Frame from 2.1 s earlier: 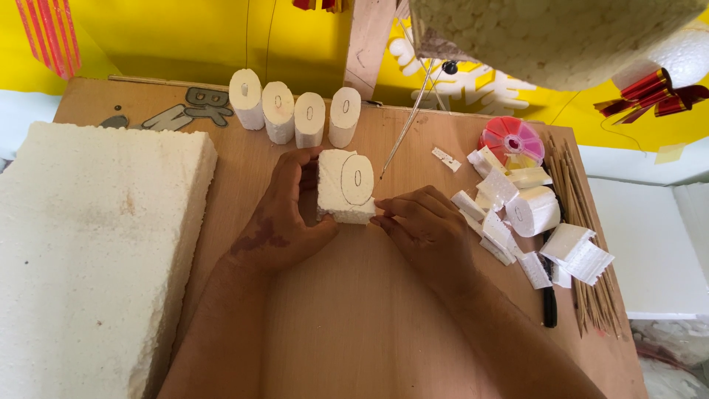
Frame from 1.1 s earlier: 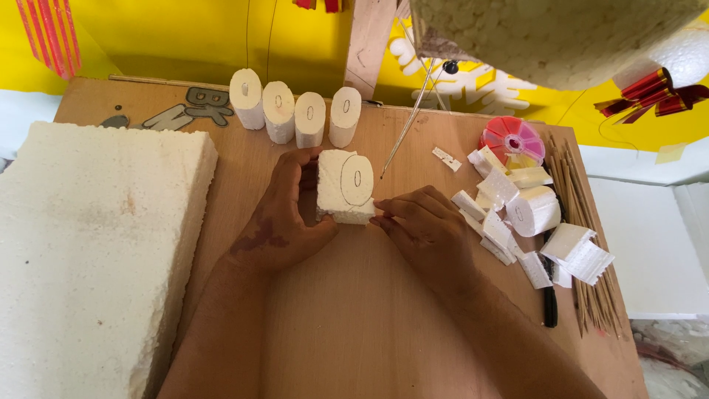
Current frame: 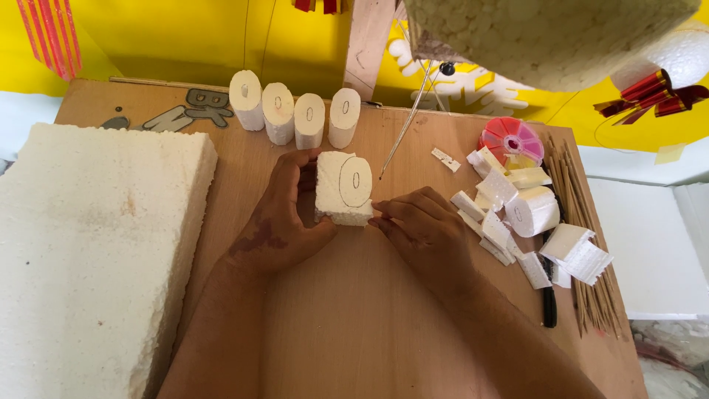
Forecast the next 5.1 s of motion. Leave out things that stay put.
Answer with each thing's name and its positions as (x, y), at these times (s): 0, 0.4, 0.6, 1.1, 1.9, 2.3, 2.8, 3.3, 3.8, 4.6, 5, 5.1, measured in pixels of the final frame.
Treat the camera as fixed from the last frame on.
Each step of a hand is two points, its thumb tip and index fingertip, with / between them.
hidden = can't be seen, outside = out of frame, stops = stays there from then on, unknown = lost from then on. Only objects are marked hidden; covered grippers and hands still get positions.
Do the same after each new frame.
white foam block marked with a zero: (345, 188) (343, 189) (342, 190) (338, 189) (330, 194) (320, 219) (351, 267) (368, 252) (375, 258) (383, 295) (364, 281) (364, 280)
small white foam offcut: hidden hidden hidden (362, 215) (385, 264) (436, 262) (447, 270) stops
left hand: (329, 221)/(321, 151) (326, 221)/(323, 153) (323, 222)/(319, 154) (320, 221)/(313, 153) (315, 231)/(303, 163) (316, 259)/(290, 190) (327, 321)/(329, 226) (359, 295)/(343, 223) (358, 297)/(347, 213) (364, 359)/(376, 259) (365, 346)/(347, 242) (371, 342)/(349, 242)
right hand: (377, 215)/(372, 203) (377, 215)/(372, 204) (375, 217)/(371, 203) (362, 227)/(359, 211) (391, 260)/(389, 249) (431, 249)/(427, 233) (371, 295)/(388, 235) (390, 279)/(417, 234) (425, 280)/(427, 249) (422, 275)/(416, 242) (397, 358)/(400, 247) (377, 351)/(385, 256)

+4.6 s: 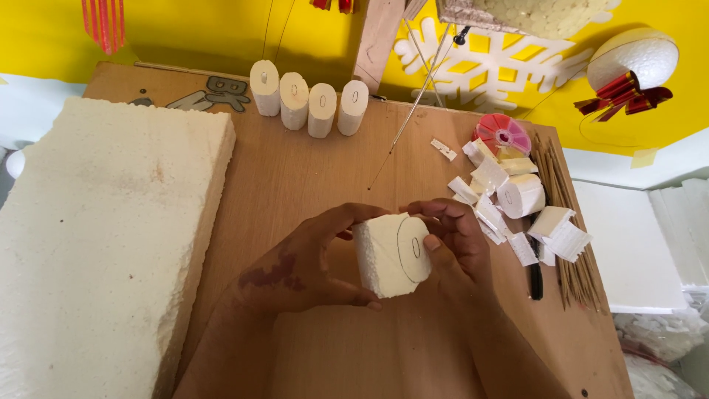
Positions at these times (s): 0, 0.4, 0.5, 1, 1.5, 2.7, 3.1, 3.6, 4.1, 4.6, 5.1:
white foam block marked with a zero: (393, 254) (378, 239) (377, 240) (398, 228) (396, 248) (377, 222) (379, 220) (383, 210) (385, 207) stops
left hand: (378, 305)/(388, 221) (378, 298)/(361, 207) (382, 296)/(362, 209) (378, 279)/(352, 232) (372, 288)/(374, 228) (361, 250)/(358, 198) (353, 241)/(360, 197) (358, 229)/(362, 192) stops
right hand: (428, 237)/(422, 211) (410, 298)/(409, 210) (390, 296)/(396, 219) (434, 239)/(450, 206) (425, 224)/(409, 209) (383, 256)/(403, 204) (389, 255)/(398, 212) (392, 246)/(404, 201) (393, 242)/(408, 193) stops

